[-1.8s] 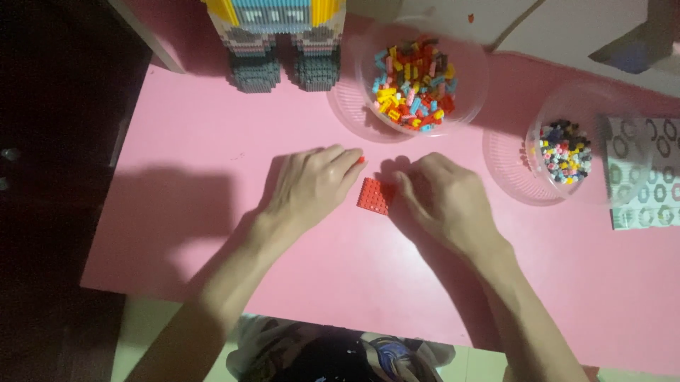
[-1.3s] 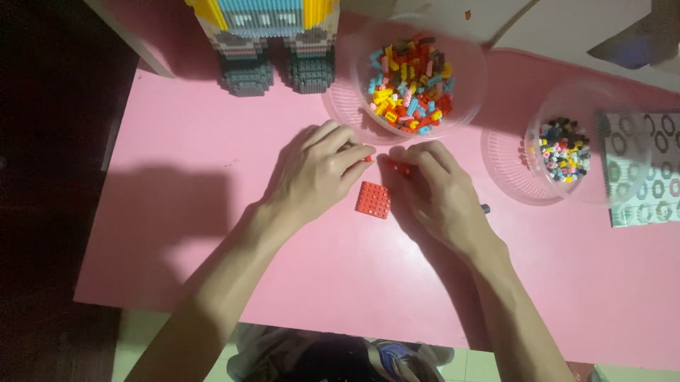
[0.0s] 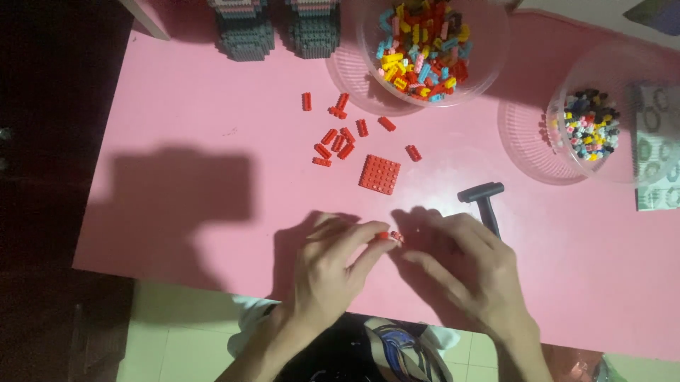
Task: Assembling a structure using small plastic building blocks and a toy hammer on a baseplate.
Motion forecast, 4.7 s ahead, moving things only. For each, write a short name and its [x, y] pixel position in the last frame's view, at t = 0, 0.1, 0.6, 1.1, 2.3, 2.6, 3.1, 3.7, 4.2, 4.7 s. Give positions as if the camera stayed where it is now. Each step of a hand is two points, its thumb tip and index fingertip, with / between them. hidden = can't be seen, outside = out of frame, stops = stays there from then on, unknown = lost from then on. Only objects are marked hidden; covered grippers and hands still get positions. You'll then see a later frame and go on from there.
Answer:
small red brick: [384, 236] [391, 245] [409, 293] [428, 258] [414, 247] [411, 250] [406, 242] stops
left hand: [393, 242]/[388, 228] [401, 259]/[390, 239] [423, 311]/[418, 248] [419, 244]/[391, 237] [398, 249]/[396, 239] [403, 260]/[401, 229] [406, 258]/[395, 222] [389, 240]/[380, 198] [401, 257]/[395, 236] [396, 244]/[400, 243]
right hand: [411, 260]/[421, 228] [412, 280]/[423, 236] [413, 317]/[417, 286] [429, 270]/[426, 254] [413, 259]/[414, 237] [407, 264]/[410, 240] [403, 257]/[406, 232] stops

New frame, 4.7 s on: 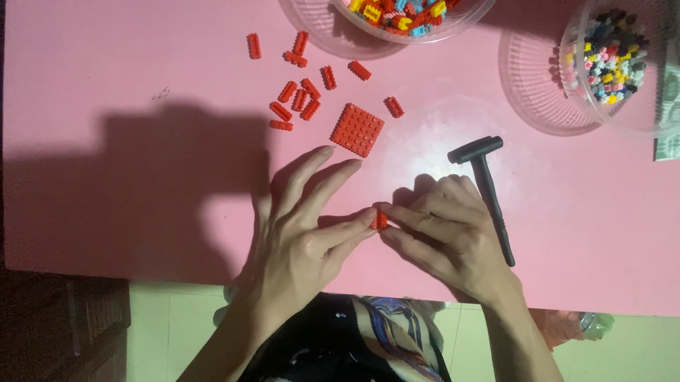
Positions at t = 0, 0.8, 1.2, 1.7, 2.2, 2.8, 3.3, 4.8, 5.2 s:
black toy hammer: [486, 183] [486, 183] [486, 183] [486, 183] [486, 183] [486, 183] [497, 196] [418, 275] [445, 287]
small red brick: [382, 220] [381, 222] [380, 223] [379, 225] [377, 228] [374, 232] stops
small red brick: [375, 221] [374, 223] [374, 224] [373, 226] [371, 229] [368, 233] [372, 235] hidden [372, 236]
left hand: [373, 221]/[377, 220] [376, 223]/[375, 225] [376, 226]/[374, 226] [375, 225]/[374, 230] [364, 248]/[368, 243] [369, 238]/[370, 228] [381, 242]/[373, 236] [377, 238]/[368, 237] [376, 241]/[365, 242]
right hand: [387, 234]/[382, 206] [387, 234]/[379, 209] [386, 234]/[380, 212] [377, 238]/[381, 214] [368, 231]/[387, 217] [380, 251]/[384, 226] [519, 258]/[536, 251] [443, 325]/[440, 333] [449, 334]/[441, 334]

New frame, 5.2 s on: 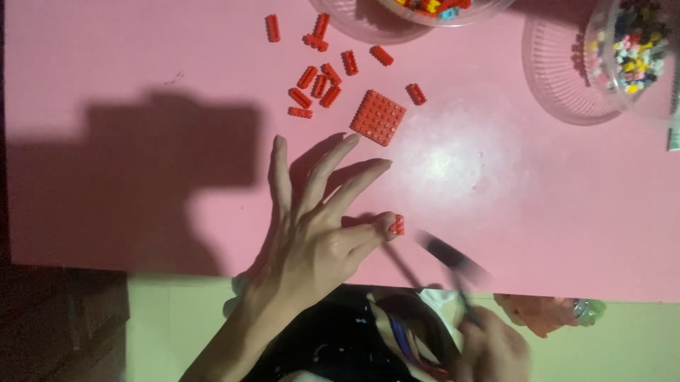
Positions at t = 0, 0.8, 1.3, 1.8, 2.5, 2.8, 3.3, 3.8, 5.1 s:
black toy hammer: [459, 278] [453, 277] [469, 293] [482, 289] [461, 286] [461, 270] [452, 266] [446, 263] [436, 272]
left hand: [399, 232]/[387, 233] [397, 228]/[375, 240] [391, 235]/[387, 218] [394, 230]/[384, 215] [394, 228]/[383, 218] [406, 265]/[399, 201] [394, 273]/[400, 220] [391, 258]/[398, 217] [391, 249]/[405, 216]
right hand: [462, 324]/[453, 324] [460, 325]/[453, 323] [495, 337]/[465, 336] [501, 334]/[472, 331] [490, 333]/[468, 323] [489, 319]/[466, 320] [484, 319]/[461, 319] [477, 315]/[461, 318] [459, 319]/[450, 323]

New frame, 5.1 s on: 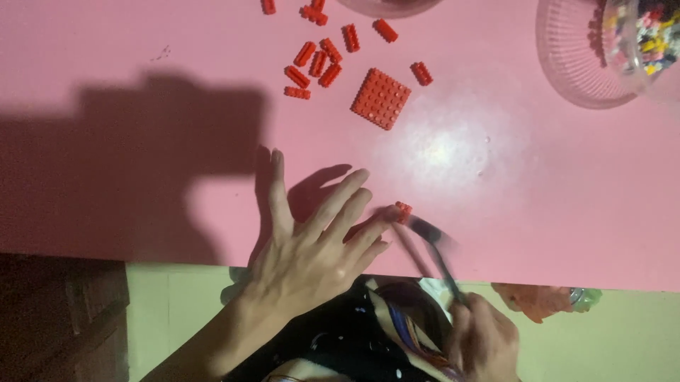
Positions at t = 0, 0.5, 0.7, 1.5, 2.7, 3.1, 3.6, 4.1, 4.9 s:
black toy hammer: [439, 258] [440, 261] [438, 260] [511, 140] stops
small red brick: [422, 73] [422, 73] [422, 73] [422, 73] hidden [417, 216] stops
left hand: [394, 236]/[409, 201] [390, 228]/[388, 208] [392, 227]/[391, 203] [399, 234]/[399, 191] [408, 216]/[402, 207] [402, 220]/[402, 203] [401, 218]/[404, 197] [402, 217]/[403, 195] [400, 211]/[407, 194]
right hand: [462, 305]/[453, 309] [464, 310]/[454, 316] [460, 307]/[453, 312] [518, 149]/[535, 131] [428, 242]/[430, 213] [416, 260]/[425, 197] [422, 234]/[419, 198] [414, 227]/[420, 200] [414, 228]/[417, 200]

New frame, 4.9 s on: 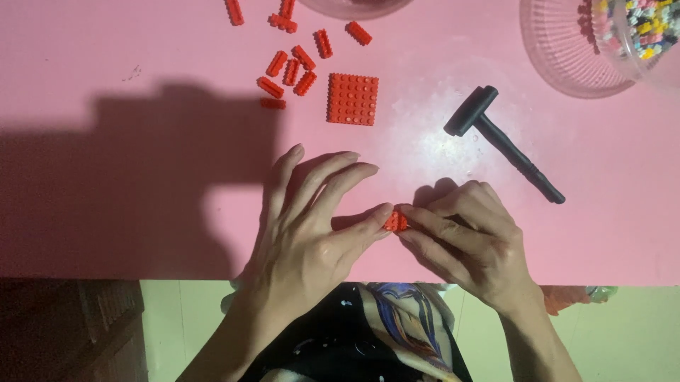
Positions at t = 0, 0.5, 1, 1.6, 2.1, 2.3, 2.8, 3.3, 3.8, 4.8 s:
black toy hammer: [498, 139] [498, 139] [498, 139] [498, 139] [501, 144] [508, 172] [437, 254] [481, 276] [472, 152] [463, 119]
left hand: [386, 219]/[391, 203] [387, 218]/[389, 207] [387, 222]/[389, 207] [375, 215]/[387, 211] [386, 218]/[381, 216] [388, 222]/[381, 217] [381, 218]/[388, 218] [383, 226]/[395, 218] [388, 229]/[382, 221] [389, 229]/[384, 216]
right hand: [402, 236]/[404, 208] [402, 239]/[405, 211] [401, 238]/[402, 211] [407, 232]/[399, 203] [537, 184]/[542, 157] [539, 229]/[556, 221] [472, 300]/[474, 285] [489, 307]/[477, 296] [482, 185]/[493, 181] [453, 250]/[439, 219]

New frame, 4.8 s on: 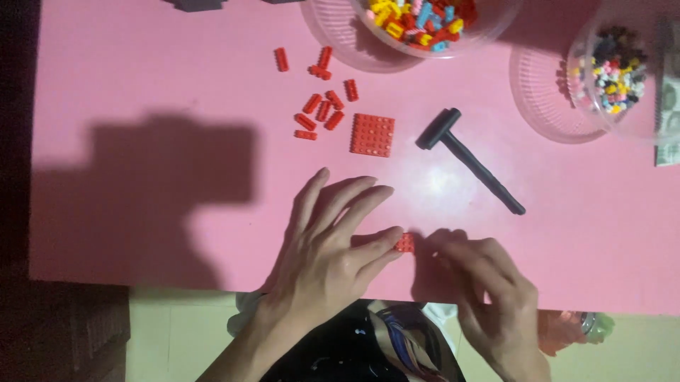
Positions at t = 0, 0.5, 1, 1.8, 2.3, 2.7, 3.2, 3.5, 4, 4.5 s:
small red brick: hidden hidden [436, 247] [426, 241] [428, 246] [422, 253] [420, 250] stops
right hand: [457, 271]/[445, 242] [425, 248]/[421, 237] [441, 273]/[463, 253] [432, 247]/[435, 235] [445, 269]/[430, 231] [427, 269]/[423, 243] [426, 268]/[419, 242] [421, 274]/[420, 235] [419, 261]/[419, 235] [421, 261]/[419, 236]

